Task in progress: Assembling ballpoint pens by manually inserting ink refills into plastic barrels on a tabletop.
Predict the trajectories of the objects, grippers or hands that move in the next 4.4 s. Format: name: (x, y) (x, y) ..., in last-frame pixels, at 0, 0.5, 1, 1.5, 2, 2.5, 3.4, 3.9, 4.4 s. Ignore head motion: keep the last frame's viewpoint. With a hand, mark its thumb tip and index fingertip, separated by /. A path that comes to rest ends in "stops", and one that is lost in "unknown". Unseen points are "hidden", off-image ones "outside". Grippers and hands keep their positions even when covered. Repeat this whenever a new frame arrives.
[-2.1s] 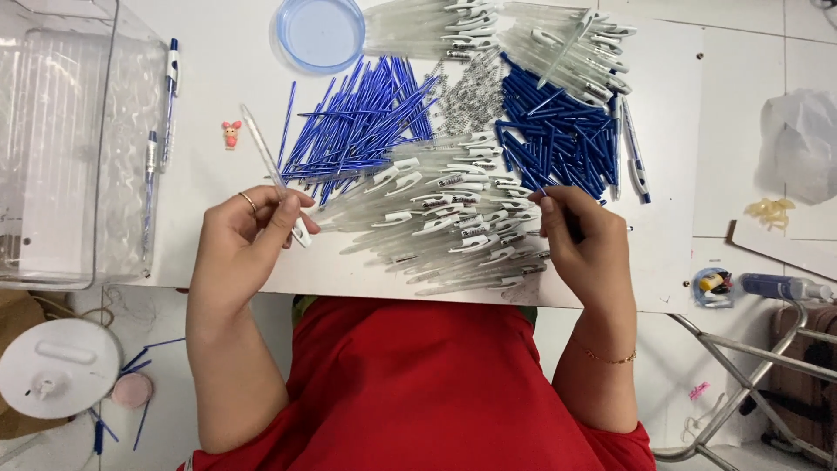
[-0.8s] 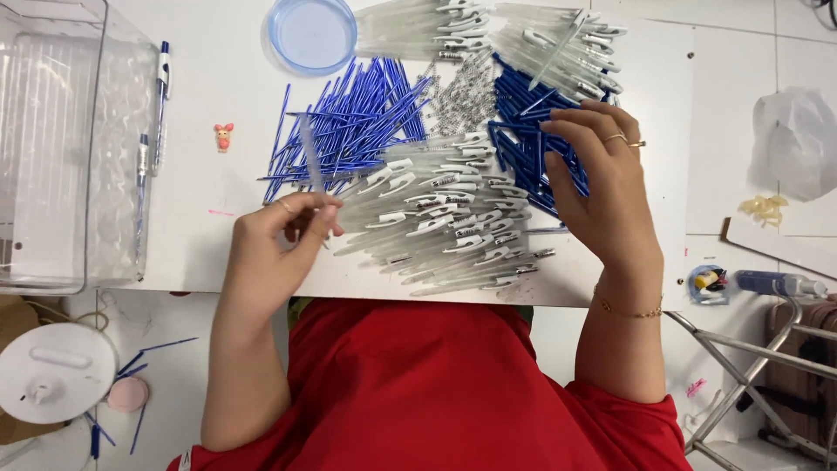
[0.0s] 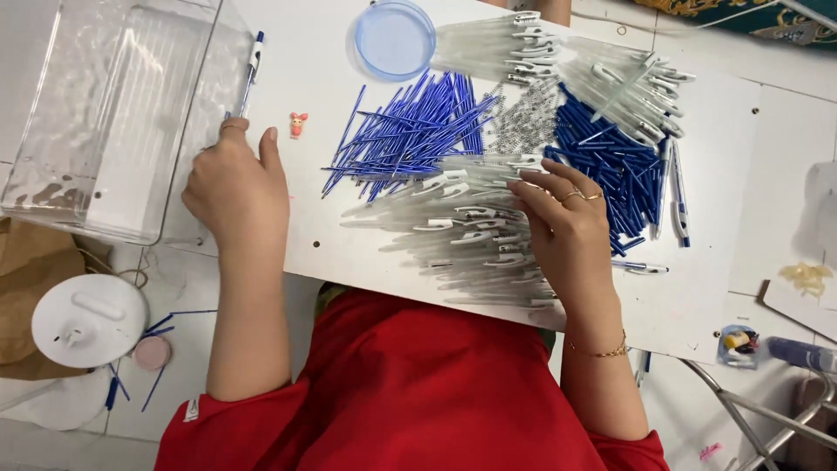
clear pen barrel with white clip: (453, 202) (476, 172) stops
clear pen with white clip: (250, 79) (257, 96) (476, 275) (464, 232) (487, 213) (447, 175) (395, 183) (355, 179) (341, 187)
left hand: (270, 134)/(241, 129) (257, 139)/(229, 121) (460, 291)/(446, 277) (443, 240)/(438, 229) (455, 202)/(484, 187) (436, 178)/(434, 166) (388, 189)/(385, 173) (348, 190)/(347, 173) (342, 200)/(340, 183)
right hand: (519, 193)/(511, 187) (529, 200)/(523, 187) (523, 239)/(523, 282) (580, 209)/(604, 245) (534, 208)/(513, 207) (589, 178)/(580, 175) (574, 129)/(592, 155) (483, 144)/(480, 142) (610, 179)/(591, 133)

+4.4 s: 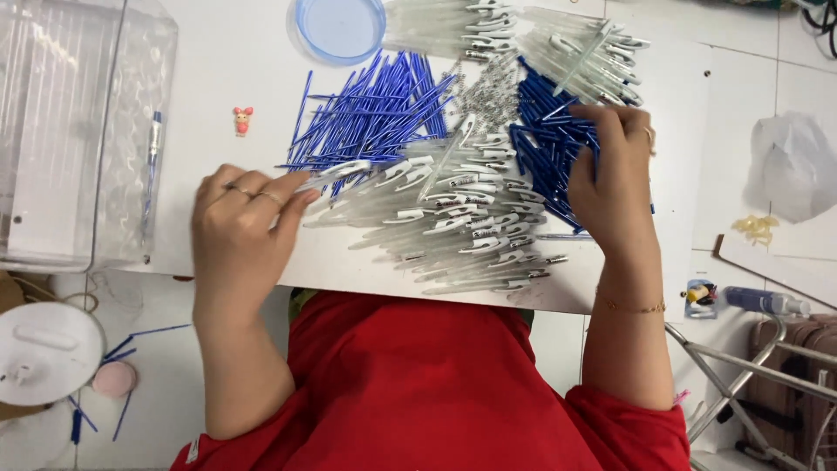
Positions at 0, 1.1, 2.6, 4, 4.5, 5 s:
clear pen with white clip: (150, 174) (150, 174) (445, 264) (297, 214) (290, 208) (276, 208)
assembled blue ballpoint pen: (570, 237) (570, 237) (570, 237) (570, 237) (605, 246) (656, 236)
dark blue pen plunger: hidden hidden hidden (324, 162) (317, 157) (304, 156)
left hand: (311, 194)/(307, 176) (266, 142)/(253, 123) (448, 261)/(445, 262) (299, 210)/(322, 234) (300, 206)/(322, 223) (292, 202)/(313, 223)
right hand: (586, 157)/(567, 110) (575, 188)/(570, 172) (500, 254)/(480, 268) (607, 253)/(626, 216) (624, 261)/(624, 244) (680, 240)/(697, 234)

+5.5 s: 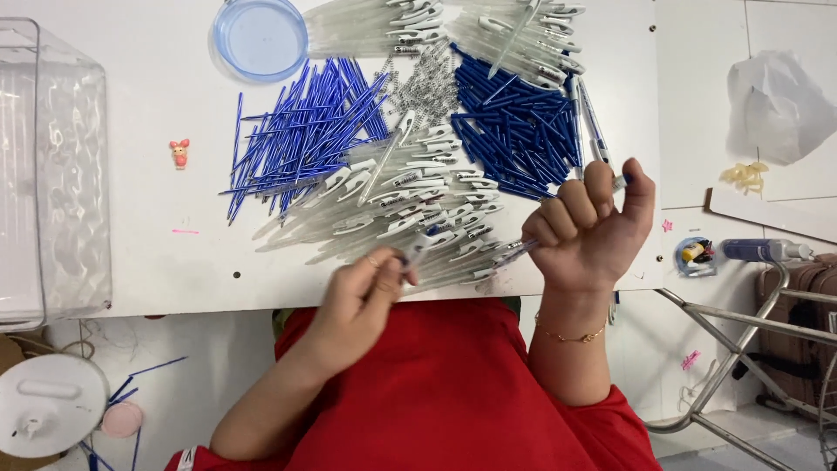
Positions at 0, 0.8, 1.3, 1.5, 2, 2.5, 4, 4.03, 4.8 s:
clear pen with white clip: (403, 262) (438, 276) (437, 278) (436, 277) (434, 278) (441, 292) (408, 263) (408, 263) (415, 280)
assembled blue ballpoint pen: (569, 218) (546, 307) (533, 315) (528, 320) (487, 361) (603, 328) (491, 267) (491, 267) (542, 265)
dark blue pen plunger: (433, 232) (458, 224) (458, 226) (457, 224) (449, 229) (468, 246) (428, 196) (428, 196) (439, 209)
left hand: (394, 260)/(412, 278) (428, 272)/(430, 305) (426, 271)/(428, 305) (426, 271)/(426, 306) (420, 277)/(446, 302) (425, 284)/(433, 319) (398, 250)/(407, 280) (398, 250)/(407, 281) (400, 261)/(417, 303)
right hand: (641, 166)/(611, 211) (714, 346)/(621, 347) (687, 365)/(602, 365) (680, 376)/(591, 369) (532, 431)/(527, 429) (608, 340)/(589, 342) (508, 232)/(471, 253) (507, 234)/(470, 255) (596, 224)/(536, 234)

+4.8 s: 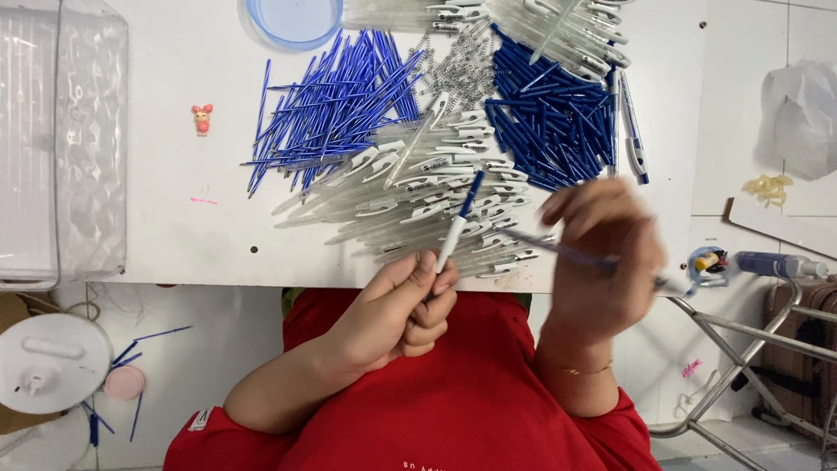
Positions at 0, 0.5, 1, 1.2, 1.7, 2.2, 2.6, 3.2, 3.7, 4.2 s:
clear pen with white clip: (439, 266) (468, 281) (454, 251) (456, 252) (438, 223) (463, 149) (435, 184) (247, 191) (345, 165) hidden
assembled blue ballpoint pen: (595, 262) (619, 190) (511, 228) (517, 222) (588, 97) (563, 81) (566, 89) (402, 85) (587, 183) (592, 193)
blue ink refill: hidden hidden (484, 174) (496, 178) (572, 44) (540, 55) (541, 63) (359, 86) (213, 105) (213, 105)
left hand: (425, 245)/(440, 290) (461, 264)/(463, 304) (447, 233)/(457, 260) (450, 236)/(458, 265) (433, 210)/(439, 234) (456, 132)/(468, 140) (426, 178)/(443, 183) (236, 189)/(257, 189) (375, 175)/(374, 168) (361, 166)/(362, 148)
right hand: (642, 222)/(572, 228) (587, 142)/(569, 160) (481, 179)/(451, 201) (496, 171)/(474, 201) (548, 49)/(546, 54) (520, 57)/(524, 61) (523, 66)/(522, 75) (345, 57)/(381, 101) (564, 134)/(538, 160) (571, 147)/(549, 170)

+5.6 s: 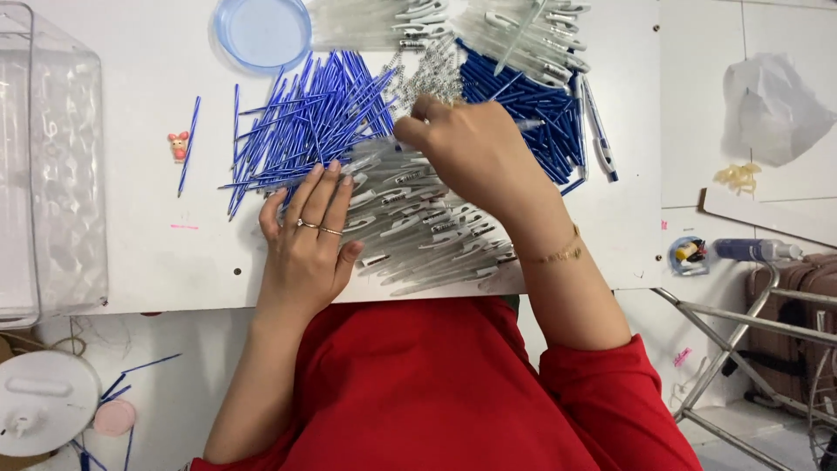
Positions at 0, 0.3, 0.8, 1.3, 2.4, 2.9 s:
assembled blue ballpoint pen: (471, 136) (447, 191) (497, 155) (634, 166) (657, 309) (514, 300)
assembled blue ballpoint pen: (599, 130) (599, 130) (599, 130) (619, 135) (416, 259) (404, 254)
left hand: (368, 235)/(349, 177) (351, 245)/(323, 173) (349, 224)/(321, 175) (345, 216)/(320, 173) (408, 285)/(428, 293) (396, 282)/(420, 277)
right hand: (426, 137)/(410, 137) (416, 187)/(391, 196) (456, 172)/(447, 143) (614, 158)/(634, 172) (602, 289)/(602, 288) (539, 280)/(486, 278)

